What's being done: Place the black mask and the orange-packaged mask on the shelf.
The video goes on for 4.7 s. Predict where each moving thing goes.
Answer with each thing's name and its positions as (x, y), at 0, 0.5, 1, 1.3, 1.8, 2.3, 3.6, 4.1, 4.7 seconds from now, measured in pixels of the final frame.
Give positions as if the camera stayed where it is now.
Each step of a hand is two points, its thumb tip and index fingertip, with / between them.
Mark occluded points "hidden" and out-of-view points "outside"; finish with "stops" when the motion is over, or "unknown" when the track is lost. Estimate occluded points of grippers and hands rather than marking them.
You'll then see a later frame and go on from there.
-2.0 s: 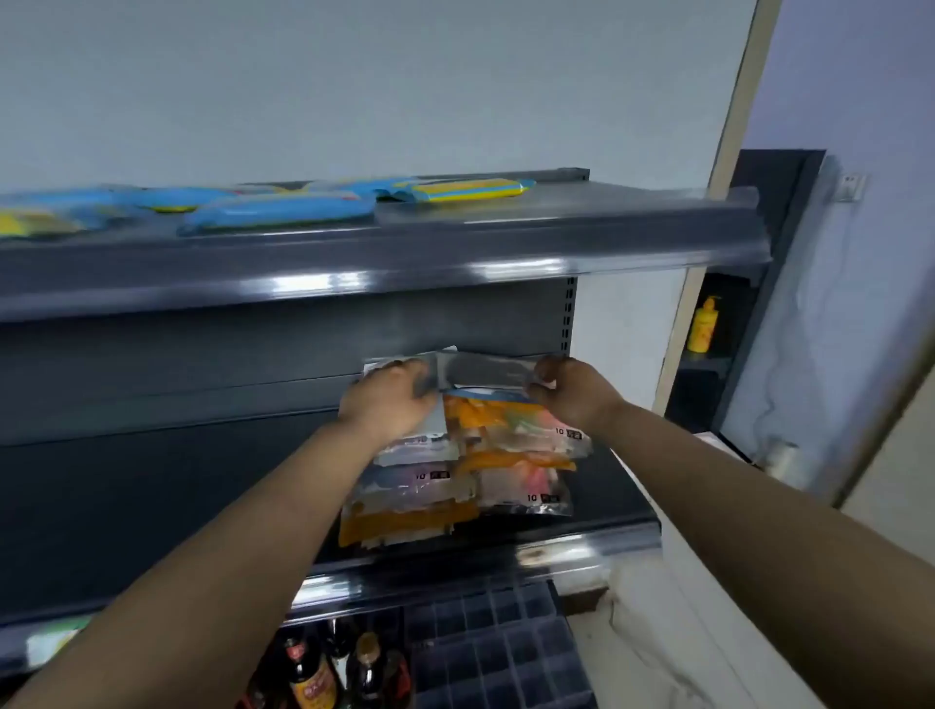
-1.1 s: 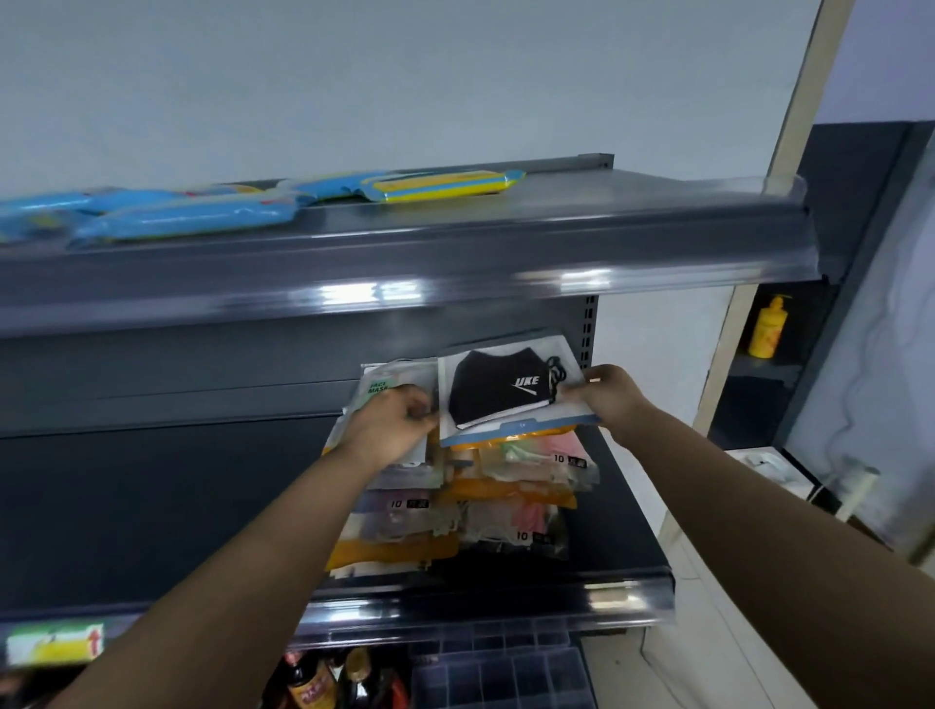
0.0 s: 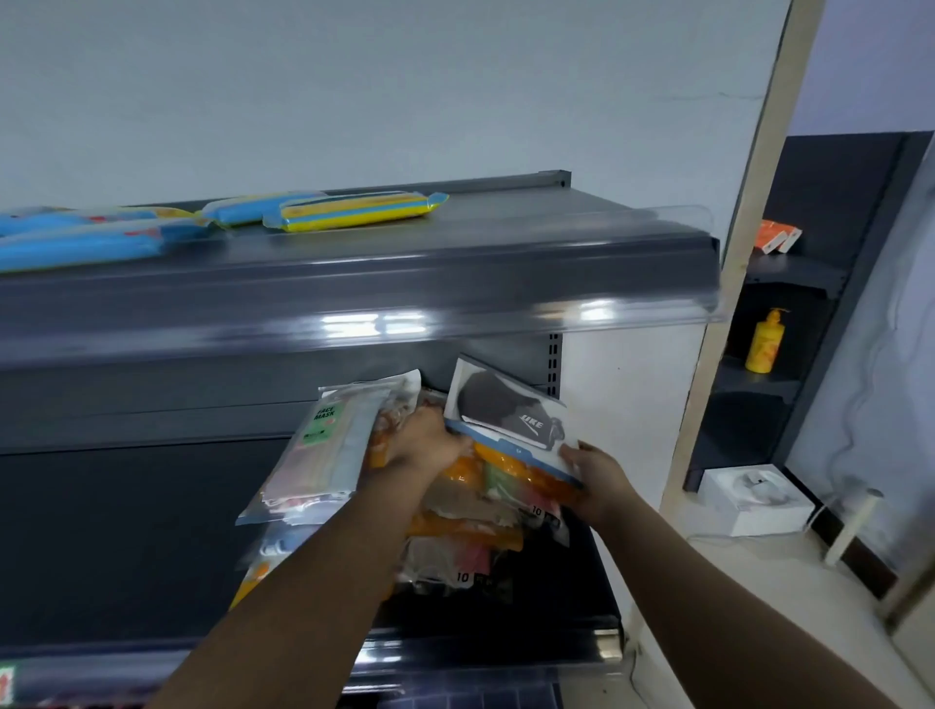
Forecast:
black mask in white and blue packet: (508, 414) (530, 396) (496, 382) (458, 379) (478, 372) (435, 363) outside outside outside
orange cartoon mask packet: (446, 446) (437, 424) (350, 423) (343, 429) (345, 422) (261, 411) outside outside outside
pastel face mask pack with green label: (329, 446) (307, 434) (289, 485) (276, 499) (234, 509) (191, 519) stops
left hand: (460, 430)/(455, 430) (404, 397)/(388, 389) (268, 445)/(276, 419) (266, 453)/(268, 447) (286, 457)/(277, 441) (185, 474)/(166, 453) outside outside outside
right hand: (556, 450)/(547, 445) (574, 440)/(564, 428) (538, 408)/(536, 397) (501, 404)/(498, 395) (518, 403)/(523, 391) (484, 388)/(491, 377) outside outside outside

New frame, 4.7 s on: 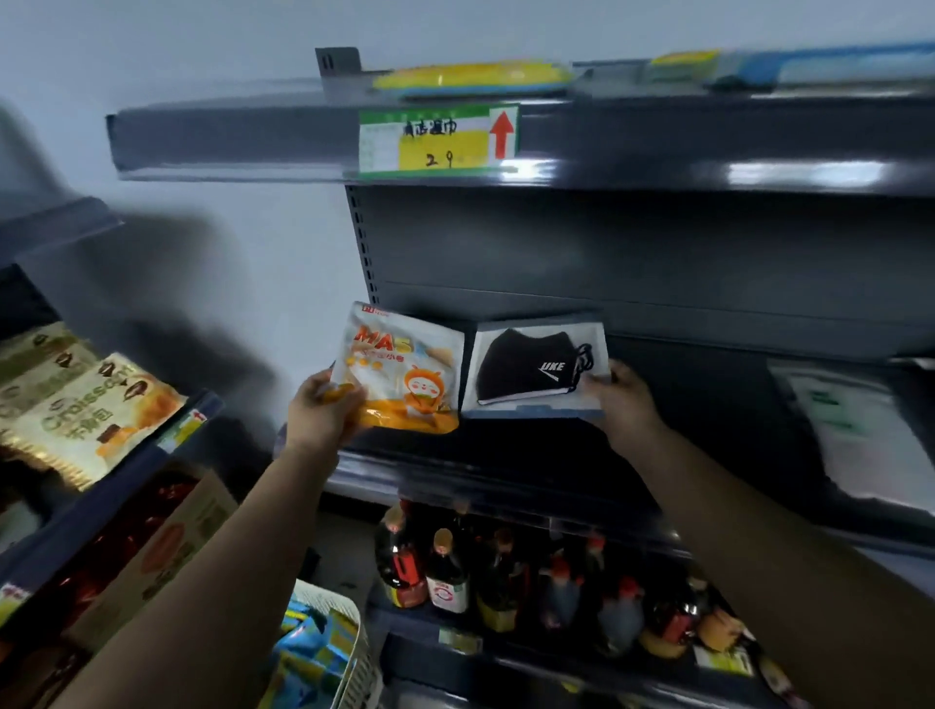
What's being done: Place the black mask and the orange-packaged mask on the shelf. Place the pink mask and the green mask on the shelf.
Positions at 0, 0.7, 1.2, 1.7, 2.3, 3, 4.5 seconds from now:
black mask in white and blue packet: (535, 367) (542, 379) (542, 373) (574, 375) stops
orange cartoon mask packet: (402, 370) (434, 369) (436, 362) (401, 353) stops
pastel face mask pack with green label: (859, 436) (859, 436) (859, 436) (859, 436) (859, 436) (851, 437) (910, 389)
left hand: (363, 390)/(344, 378) (430, 393)/(425, 361) (455, 368)/(448, 347) (725, 422)/(710, 387) (918, 473)/(877, 433) (903, 438)/(855, 392) (914, 408)/(876, 383)
right hand: (580, 376)/(585, 366) (499, 405)/(523, 375) (532, 393)/(549, 363) (831, 451)/(835, 418) outside outside outside

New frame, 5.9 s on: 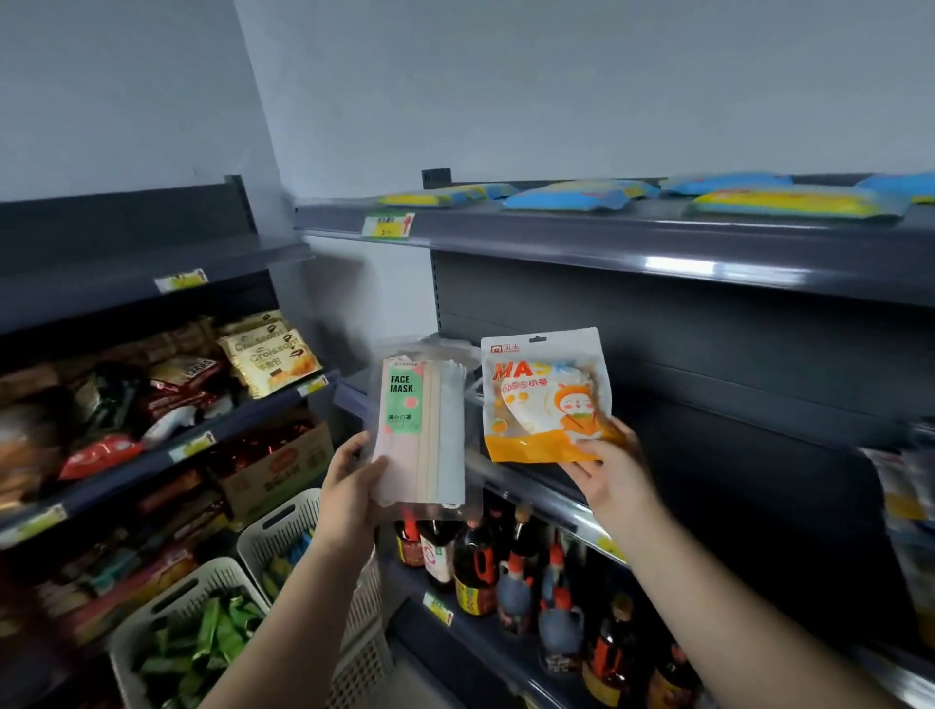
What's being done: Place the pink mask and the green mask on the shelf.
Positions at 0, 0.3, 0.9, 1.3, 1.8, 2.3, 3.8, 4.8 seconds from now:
pastel face mask pack with green label: (424, 430) (355, 416) (339, 379) (358, 360) (381, 336) (458, 362) (632, 430) (629, 433)
orange cartoon mask packet with hang tab: (546, 396) (478, 391) (455, 366) (460, 361) (454, 361) stops
left hand: (384, 461)/(377, 437) (317, 441)/(312, 420) (308, 394)/(304, 382) (330, 369)/(326, 360) (348, 342)/(352, 333) (415, 371)/(429, 355) (621, 435)/(629, 416) outside
right hand: (569, 448)/(587, 410) (485, 436)/(507, 404) (444, 388)/(460, 367) (449, 365)/(468, 358) (443, 357)/(459, 351) (437, 385)/(483, 374) (639, 448)/(669, 431) outside

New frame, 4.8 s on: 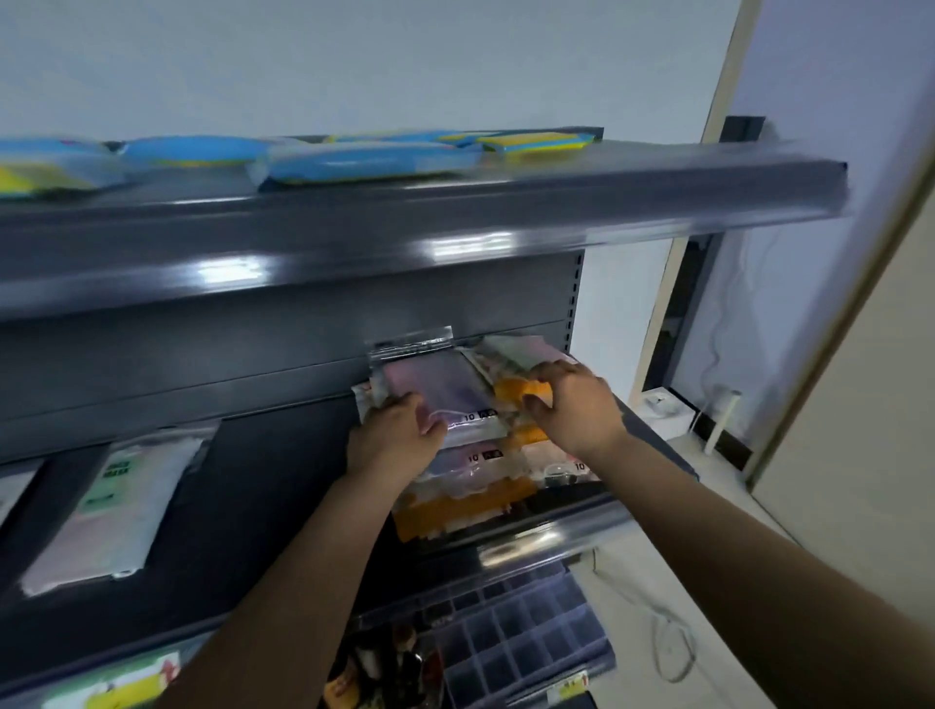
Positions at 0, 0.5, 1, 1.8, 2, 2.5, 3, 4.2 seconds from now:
pink and purple mask pack: (438, 387) (439, 392) (427, 386) (341, 416) (278, 456) (232, 493) (233, 492) hidden
green and pink mask pack: (526, 355) (526, 358) (529, 358) (474, 370) (416, 400) (346, 413) (307, 441) (271, 477)
left hand: (443, 413)/(424, 408) (444, 396)/(413, 386) (417, 402)/(396, 395) (308, 452)/(289, 431) (242, 496)/(231, 478) (200, 519)/(186, 514) (187, 507)/(199, 508) (345, 417)/(338, 389)
right hand: (528, 394)/(529, 370) (551, 350)/(558, 349) (533, 362)/(550, 339) (491, 372)/(506, 349) (433, 407)/(445, 377) (357, 418)/(381, 386) (309, 448)/(327, 422) (402, 395)/(410, 365)

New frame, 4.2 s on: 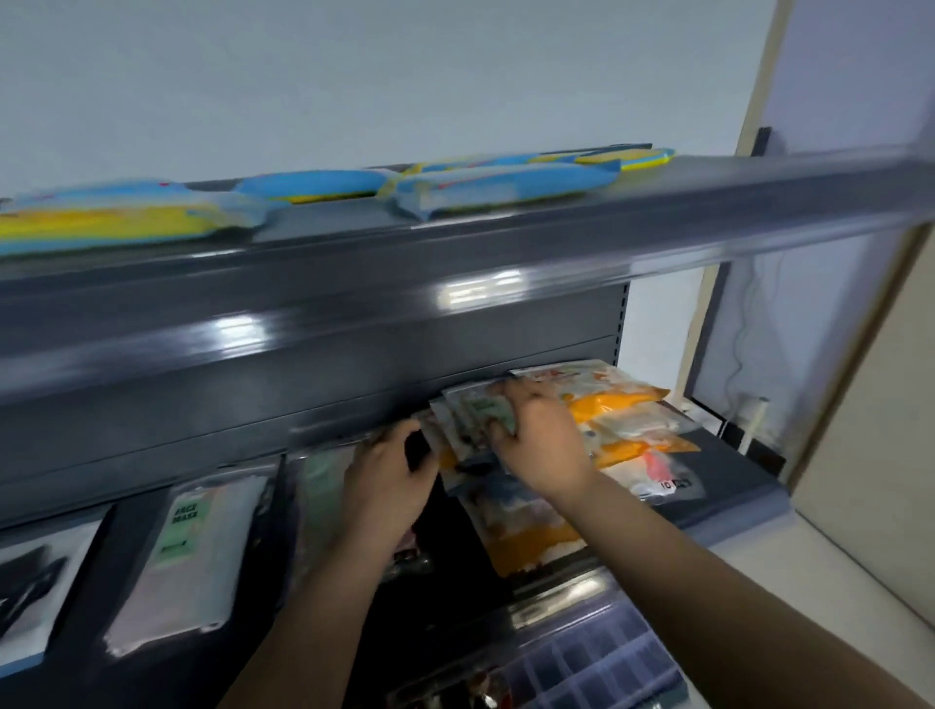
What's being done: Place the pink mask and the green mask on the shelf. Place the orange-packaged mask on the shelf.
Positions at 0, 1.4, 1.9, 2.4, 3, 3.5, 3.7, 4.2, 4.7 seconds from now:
white face mask pack with green label: (482, 414) (514, 427) (397, 480) (164, 574) (184, 575) (186, 552) stops
orange cartoon mask packet: (592, 389) (578, 384) (481, 375) (309, 445) (230, 464) outside outside outside outside
left hand: (431, 446)/(417, 418) (522, 460)/(481, 441) (388, 537)/(342, 507) (141, 636)/(88, 607) (81, 588)/(57, 584) outside outside outside outside
right hand: (491, 420)/(492, 389) (604, 385)/(607, 366) (538, 387)/(529, 357) (358, 456)/(373, 416) (255, 474)/(278, 438) outside/(4, 514) outside outside outside

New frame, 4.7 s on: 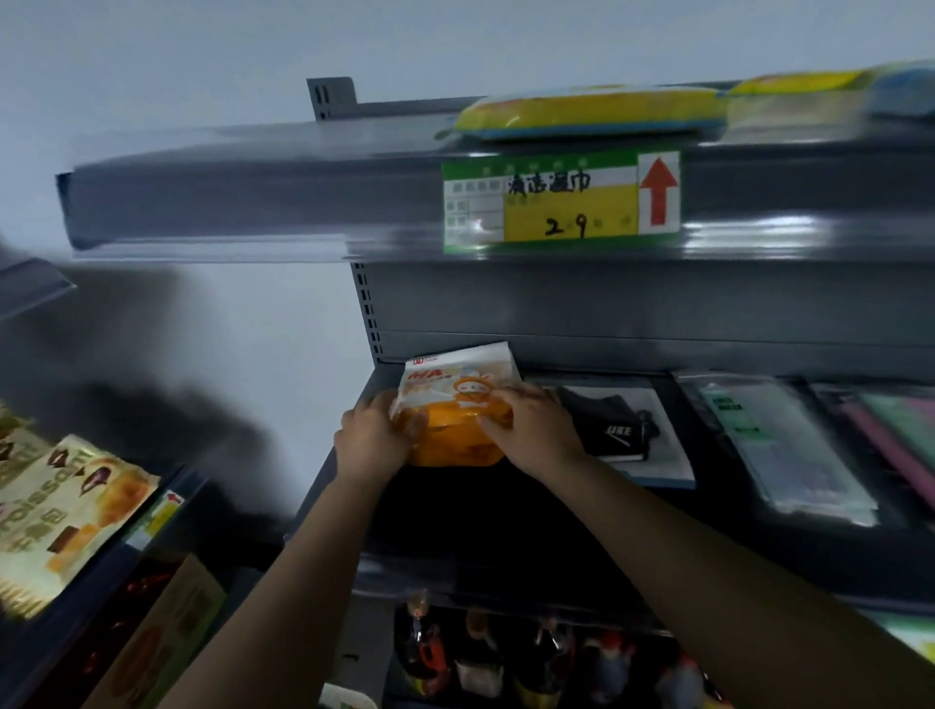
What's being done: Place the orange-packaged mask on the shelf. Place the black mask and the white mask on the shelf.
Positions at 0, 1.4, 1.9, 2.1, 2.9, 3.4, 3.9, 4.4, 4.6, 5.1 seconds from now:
orange cartoon mask packet: (456, 398) (513, 394) stops
left hand: (423, 409)/(398, 395) outside outside outside outside outside outside outside outside outside
right hand: (475, 415)/(485, 386) outside outside outside outside outside outside outside outside outside

